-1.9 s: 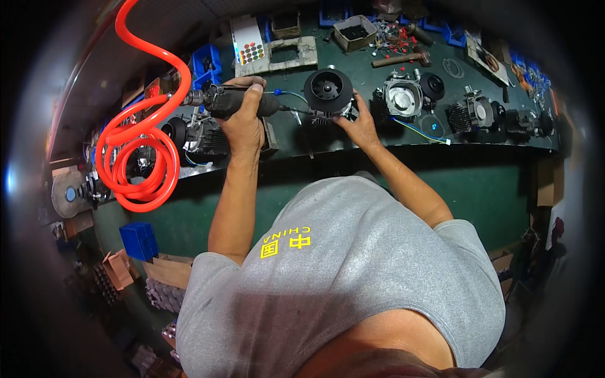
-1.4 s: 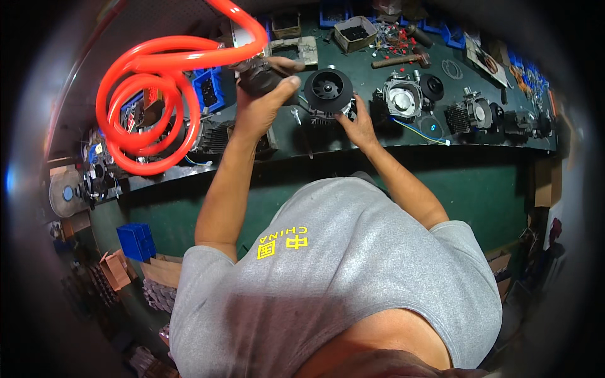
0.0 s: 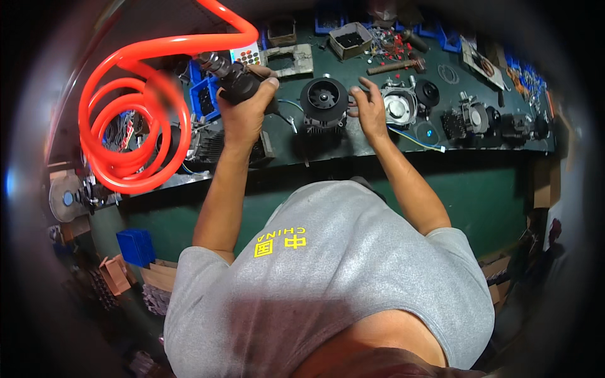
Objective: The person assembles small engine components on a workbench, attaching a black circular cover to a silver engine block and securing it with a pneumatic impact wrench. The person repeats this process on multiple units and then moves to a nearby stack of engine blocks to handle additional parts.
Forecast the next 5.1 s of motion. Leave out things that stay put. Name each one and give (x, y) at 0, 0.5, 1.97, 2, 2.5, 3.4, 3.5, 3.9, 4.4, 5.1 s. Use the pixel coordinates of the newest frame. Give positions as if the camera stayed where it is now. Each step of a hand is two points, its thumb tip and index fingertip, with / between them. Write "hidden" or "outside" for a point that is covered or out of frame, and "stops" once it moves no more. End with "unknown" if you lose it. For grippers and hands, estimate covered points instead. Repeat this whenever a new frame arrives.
black pneumatic driver with red coiled hose: (238, 83) (233, 83) (236, 101) (236, 101) (225, 94) (273, 85) (279, 80) (274, 74) (281, 79) (300, 85)
black circular fan cover assembly: (324, 98) (338, 73) (329, 76) stops
silver finned engine block: (323, 123) (313, 113) (326, 113) stops
left hand: (274, 79)/(270, 72) (263, 78)/(259, 75) (258, 89)/(250, 85) (258, 90)/(250, 86) (249, 81)/(240, 75) (299, 83)/(294, 70) (305, 81)/(301, 69) (305, 76)/(298, 67) (311, 75)/(304, 65) (326, 82)/(321, 72)
right hand: (353, 89)/(357, 82) (345, 58)/(344, 49) (328, 96)/(320, 83) (329, 96)/(322, 84) (334, 31)/(347, 12) (333, 123)/(347, 98) stops

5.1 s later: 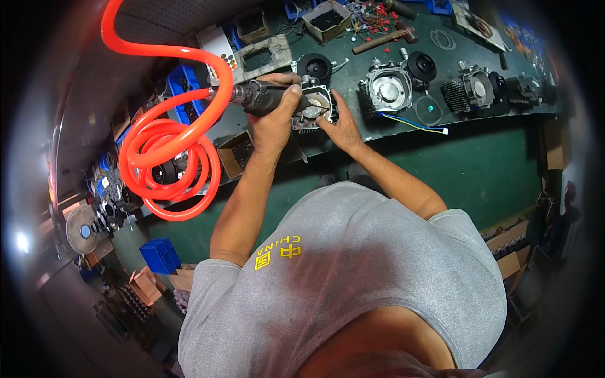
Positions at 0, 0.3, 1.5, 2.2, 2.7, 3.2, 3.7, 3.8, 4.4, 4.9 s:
black pneumatic driver with red coiled hose: (269, 97) (293, 86) (258, 92) (254, 84) (250, 125) (245, 131) (250, 132) (254, 129) (209, 101) (246, 79)
left hand: (297, 88)/(289, 77) (326, 97)/(325, 80) (287, 78)/(276, 71) (289, 73)/(279, 63) (278, 112)/(266, 102) (272, 116)/(263, 108) (276, 118)/(265, 108) (286, 117)/(276, 106) (245, 84)/(235, 72) (262, 75)/(257, 75)
right hand: (320, 118)/(334, 90) (319, 119)/(332, 89) (319, 119)/(332, 90) (319, 118)/(332, 90) (322, 116)/(333, 90) (323, 116)/(334, 90) (323, 116)/(333, 90) (323, 117)/(333, 90) (325, 113)/(334, 87) (321, 118)/(315, 103)

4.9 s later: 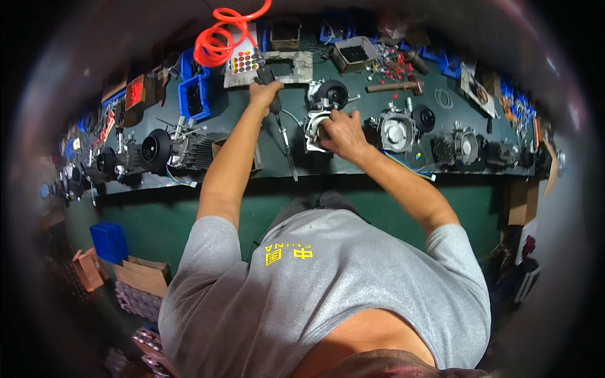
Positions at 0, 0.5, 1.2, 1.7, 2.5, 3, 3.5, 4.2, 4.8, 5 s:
black pneumatic driver with red coiled hose: (268, 83) (272, 91) (275, 101) stops
silver finned engine block: (323, 131) (323, 131) (323, 131) (324, 135) (324, 132) (322, 150) (329, 152) stops
dark metal tube with silver flange: (322, 129) (322, 132) (323, 130) (322, 133) (325, 130) (319, 148) (327, 148) (327, 151) (310, 93) (290, 86)
left hand: (281, 84)/(276, 83) (285, 94)/(280, 97) (282, 100)/(275, 100) (310, 140)/(305, 134) (314, 141)/(299, 130) (313, 135)/(312, 118) (328, 161)/(325, 140) (326, 162)/(324, 142) (284, 83)/(279, 85) (259, 85)/(264, 90)
right hand: (327, 143)/(326, 127) (326, 147)/(322, 126) (323, 119)/(309, 102) (337, 134)/(344, 106) (339, 134)/(345, 131) (336, 132)/(339, 118) (337, 137)/(338, 129) (333, 146)/(340, 141) (349, 137)/(349, 133) (344, 149)/(349, 141)

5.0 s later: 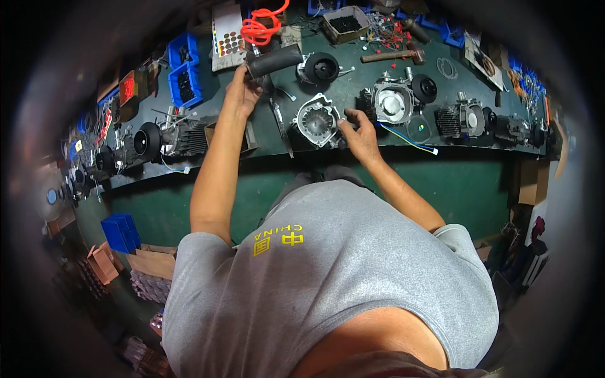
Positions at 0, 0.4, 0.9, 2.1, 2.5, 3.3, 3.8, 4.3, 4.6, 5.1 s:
silver finned engine block: (319, 122) (317, 122) (312, 119) (297, 113) (297, 116) (257, 159) (199, 231) (176, 255) (165, 264) (165, 267)
dark metal tube with silver flange: (274, 61) (276, 82) (275, 91) hidden hidden hidden (241, 152) hidden hidden hidden
left hand: (245, 64)/(252, 68) (253, 81)/(254, 89) (269, 83)/(264, 87) (261, 117)/(264, 111) (263, 118)/(260, 115) (225, 188)/(244, 158) (195, 242)/(200, 214) (184, 265)/(184, 236) (177, 277)/(174, 254) (187, 274)/(188, 264)
right hand: (339, 122)/(345, 113) (333, 130)/(339, 110) (311, 127)/(311, 117) (333, 99)/(328, 101) (329, 99)/(322, 101) (282, 120)/(276, 102) (208, 211)/(207, 208) (182, 237)/(176, 230) (162, 243)/(158, 243) (160, 258)/(160, 257)

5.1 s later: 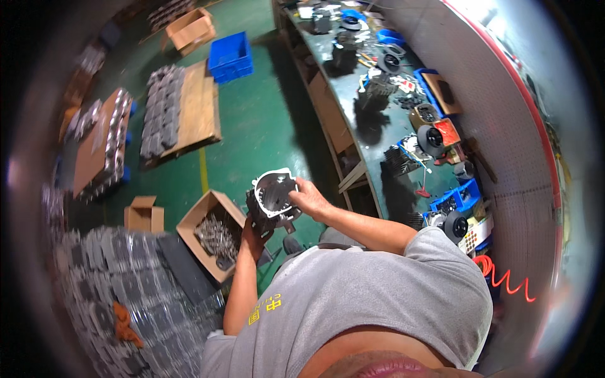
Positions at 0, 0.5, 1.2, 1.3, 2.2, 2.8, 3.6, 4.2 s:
silver finned engine block: (274, 198) (324, 145) (372, 135) (376, 135) (379, 146) (378, 139) (387, 122) (388, 122)
black marker pen: hidden hidden hidden hidden (388, 79) (416, 54) (394, 105) (391, 112)
left hand: (249, 215)/(260, 210) (296, 150)/(298, 153) (332, 115)/(334, 119) (330, 103)/(334, 108) (389, 83)/(390, 81) (421, 61)/(420, 59) (395, 105)/(397, 109) (391, 111)/(393, 104)
right hand: (292, 195)/(285, 187) (338, 147)/(340, 137) (379, 143)/(386, 140) (381, 144)/(389, 140) (384, 151)/(392, 152) (382, 144)/(392, 156) (367, 120)/(397, 140) (370, 118)/(396, 136)

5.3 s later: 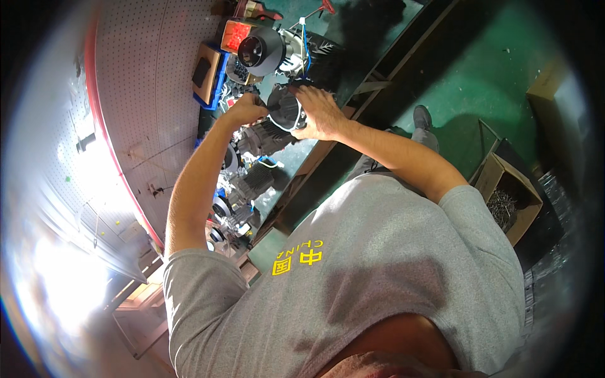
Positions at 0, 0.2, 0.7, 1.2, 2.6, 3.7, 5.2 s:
silver finned engine block: (286, 107) (286, 107) (287, 106) (286, 107) (291, 102) (503, 247) (505, 364)
black marker pen: (265, 106) (264, 106) (265, 108) (263, 114) (245, 115) (469, 267) (488, 350)
left hand: (266, 113)/(262, 114) (266, 113)/(262, 114) (266, 113)/(261, 115) (268, 113)/(263, 113) (236, 123)/(236, 117) (462, 271)/(467, 261) (485, 351)/(489, 348)
right hand: (297, 129)/(295, 87) (297, 129)/(295, 86) (296, 131)/(294, 88) (296, 130)/(294, 88) (291, 131)/(292, 84) (484, 246)/(495, 240) (504, 368)/(507, 371)

